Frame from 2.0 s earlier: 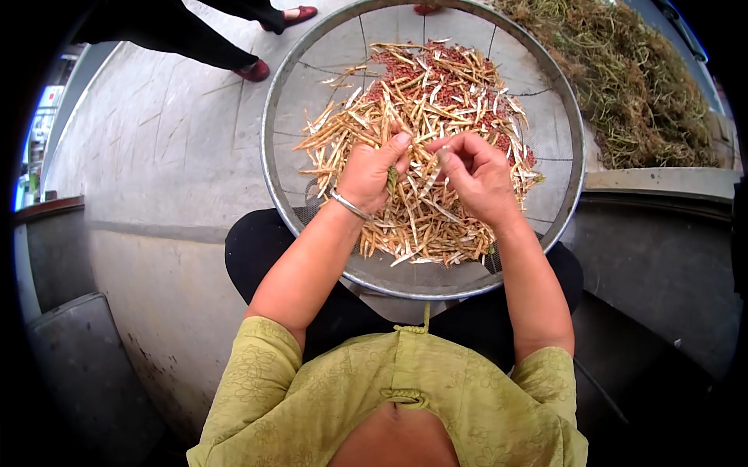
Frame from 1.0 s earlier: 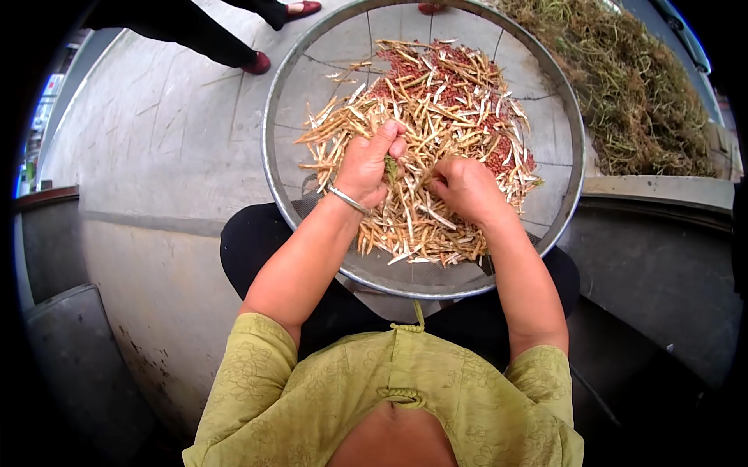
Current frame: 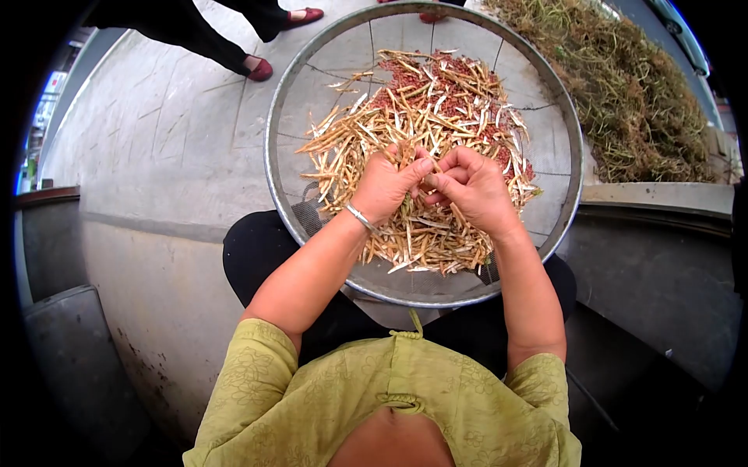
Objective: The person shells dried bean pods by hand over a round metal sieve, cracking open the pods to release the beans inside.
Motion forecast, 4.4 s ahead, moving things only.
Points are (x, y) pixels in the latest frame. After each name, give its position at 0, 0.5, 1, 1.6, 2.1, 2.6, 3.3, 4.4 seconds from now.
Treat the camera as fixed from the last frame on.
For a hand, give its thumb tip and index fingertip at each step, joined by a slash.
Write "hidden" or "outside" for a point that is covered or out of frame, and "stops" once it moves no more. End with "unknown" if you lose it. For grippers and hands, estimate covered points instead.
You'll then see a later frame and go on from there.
bunch of dried bean pods: (399, 159) (403, 158) (402, 158) (387, 152) (382, 150) (388, 151) (368, 149) (399, 159)
dried tan bean pod: (442, 182) (436, 172) (429, 167) (442, 169) (427, 171) (418, 168) hidden hidden
left hand: (429, 160)/(426, 156) (434, 165)/(431, 157) (431, 165)/(427, 163) (416, 143)/(423, 147) (407, 139)/(410, 138) (418, 146)/(429, 159) (381, 129)/(386, 129) (422, 165)/(423, 168)
right hand: (434, 175)/(442, 176) (435, 175)/(438, 181) (435, 166)/(440, 168) (457, 149)/(432, 155) (435, 176)/(426, 181) (423, 170)/(422, 180) (422, 170)/(430, 173) (433, 160)/(440, 166)

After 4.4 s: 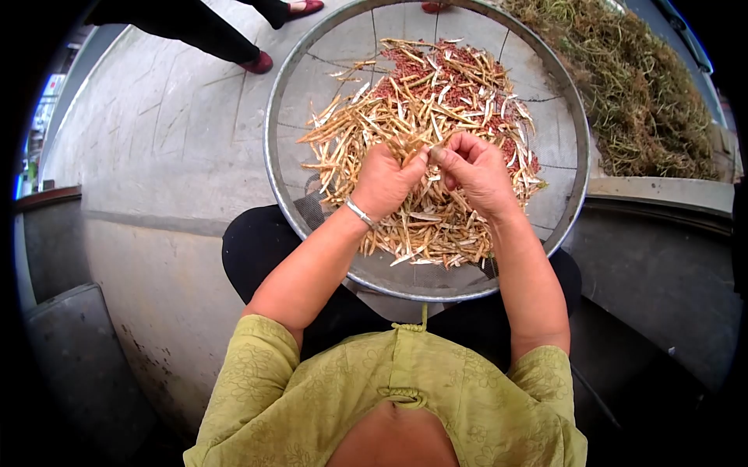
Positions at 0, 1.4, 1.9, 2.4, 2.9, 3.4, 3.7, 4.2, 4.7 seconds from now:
bunch of dried bean pods: (402, 149) (366, 138) (367, 132) (397, 145) (394, 143) (399, 146) (401, 144) (395, 138) (375, 132)
dried tan bean pod: hidden hidden (437, 144) (436, 160) (428, 157) (434, 153) (431, 163) (444, 144) hidden
left hand: (426, 156)/(428, 159) (385, 118)/(398, 132) (392, 121)/(395, 121) (429, 148)/(431, 147) (424, 146)/(423, 150) (419, 153)/(421, 155) (421, 152)/(419, 155) (420, 144)/(419, 148) (407, 127)/(407, 137)
right hand: (438, 150)/(445, 156) (433, 146)/(439, 126) (439, 151)/(440, 153) (435, 166)/(427, 166) (431, 161)/(425, 174) (434, 160)/(431, 177) (433, 153)/(428, 166) (441, 152)/(436, 147) (436, 152)/(432, 154)

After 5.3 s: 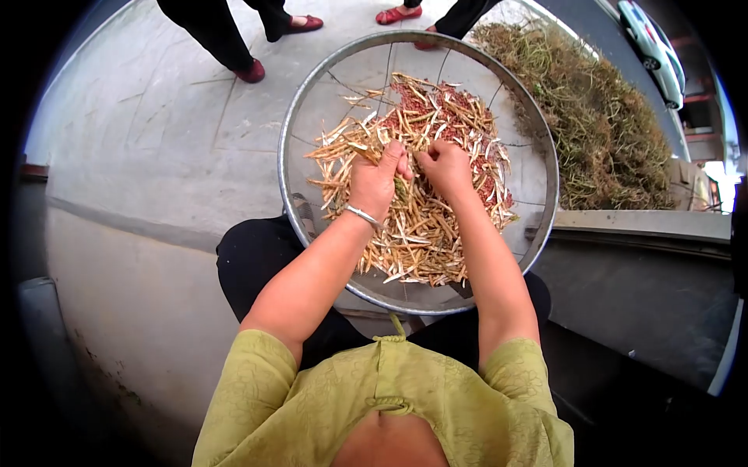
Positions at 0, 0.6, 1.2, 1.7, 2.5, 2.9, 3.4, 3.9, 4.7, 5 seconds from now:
bunch of dried bean pods: (376, 149) (421, 173) (416, 175) (420, 180) (413, 181) (411, 169) (410, 170) stops
left hand: (396, 140)/(405, 161) (447, 181)/(445, 182) (435, 187)/(439, 181) (429, 193)/(426, 189) (431, 192)/(434, 182) (430, 177)/(433, 175) (430, 179)/(427, 176) (437, 181)/(438, 184) stops
right hand: (417, 154)/(430, 158) (460, 165)/(457, 174) (448, 172)/(447, 182) (443, 180)/(440, 190) (443, 182)/(450, 194) (442, 172)/(437, 176) (439, 173)/(432, 176) (450, 175)/(442, 174) stops

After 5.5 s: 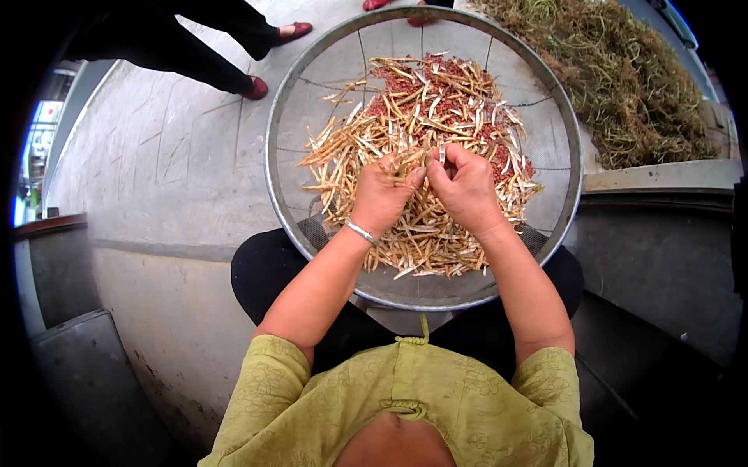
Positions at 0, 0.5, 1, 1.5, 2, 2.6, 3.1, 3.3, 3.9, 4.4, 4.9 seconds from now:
bunch of dried bean pods: (400, 163) (396, 164) (403, 169) (402, 164) (406, 167) (399, 166) (349, 152) (353, 148) (387, 161) stops
dried tan bean pod: hidden hidden hidden hidden hidden hidden hidden (417, 189) (419, 179) (418, 169) (413, 173)
left hand: (422, 168)/(421, 167) (419, 167)/(417, 170) (415, 169)/(413, 162) (415, 169)/(414, 167) (425, 178)/(418, 173) (423, 169)/(424, 162) (360, 133)/(387, 152) (372, 138)/(386, 146) (414, 164)/(415, 164) stops
right hand: (431, 162)/(436, 168) (430, 165)/(430, 168) (422, 167)/(425, 172) (428, 169)/(429, 171) (427, 167)/(439, 177) (431, 165)/(428, 163) (422, 200)/(432, 201) (424, 194)/(431, 195) (424, 177)/(428, 183) (432, 179)/(429, 174) (420, 175)/(419, 169)

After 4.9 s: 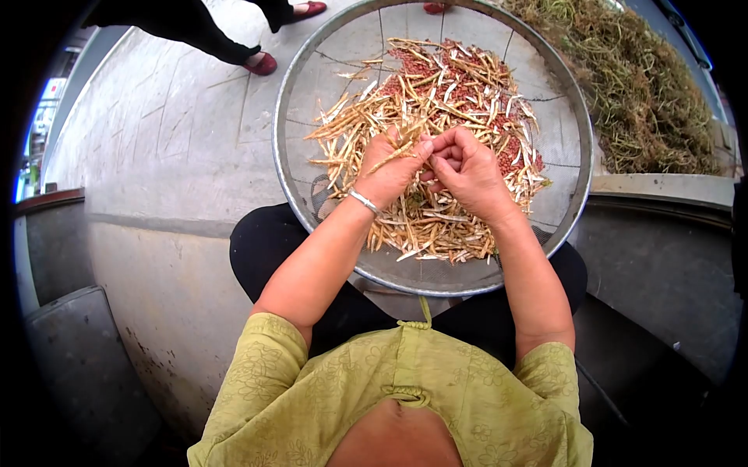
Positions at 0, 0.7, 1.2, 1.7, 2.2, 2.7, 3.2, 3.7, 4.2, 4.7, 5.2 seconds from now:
bunch of dried bean pods: (404, 138) (396, 130) (340, 116) (348, 117) (355, 122) (348, 121) (361, 130) (378, 148) (392, 147) (386, 155) (397, 157)
dried tan bean pod: hidden hidden hidden hidden hidden hidden hidden (438, 157) (433, 150) (424, 163) (428, 161)
left hand: (431, 146)/(429, 143) (426, 135)/(422, 129) (352, 102)/(379, 117) (362, 105)/(381, 125) (376, 108)/(389, 123) (359, 104)/(380, 124) (386, 110)/(409, 150) (421, 139)/(424, 129) (429, 147)/(433, 146) (422, 148)/(426, 155) (421, 156)/(427, 164)
right hand: (435, 157)/(434, 150) (435, 155)/(433, 159) (399, 210)/(387, 189) (500, 181)/(494, 172) outside/(410, 457) (416, 176)/(423, 174) (440, 173)/(446, 171) (434, 159)/(442, 169) (434, 150)/(440, 159) (432, 168)/(433, 170) (432, 169)/(432, 186)

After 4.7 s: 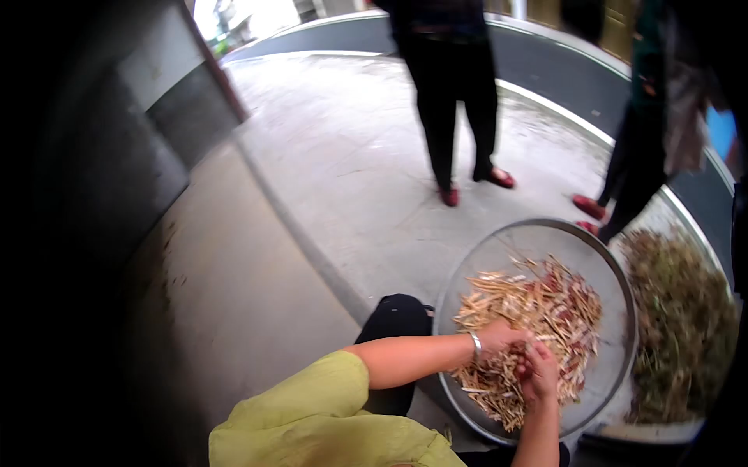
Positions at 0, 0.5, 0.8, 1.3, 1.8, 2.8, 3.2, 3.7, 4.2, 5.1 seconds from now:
bunch of dried bean pods: (510, 325) (515, 329) (520, 328) (515, 326) (520, 323) (518, 317) (520, 318) (509, 292) (512, 297) (512, 299)
dried tan bean pod: (526, 342) (530, 342) (532, 342) (530, 344) (529, 347) (535, 329) (532, 335) hidden hidden hidden
left hand: (531, 333)/(529, 339) (528, 337)/(526, 344) (531, 340)/(524, 346) (527, 336)/(517, 346) (533, 335)/(530, 339) (528, 330)/(526, 329) (532, 330)/(529, 337) (522, 297)/(523, 307) (525, 312)/(527, 309) (526, 314)/(524, 313)
right hand: (529, 347)/(528, 349) (531, 346)/(523, 356) (535, 343)/(522, 353) (527, 351)/(518, 350) (533, 346)/(527, 350) (544, 341)/(544, 334) (535, 342)/(534, 343) (516, 349)/(511, 342) (541, 334)/(541, 336) (518, 353)/(517, 358)

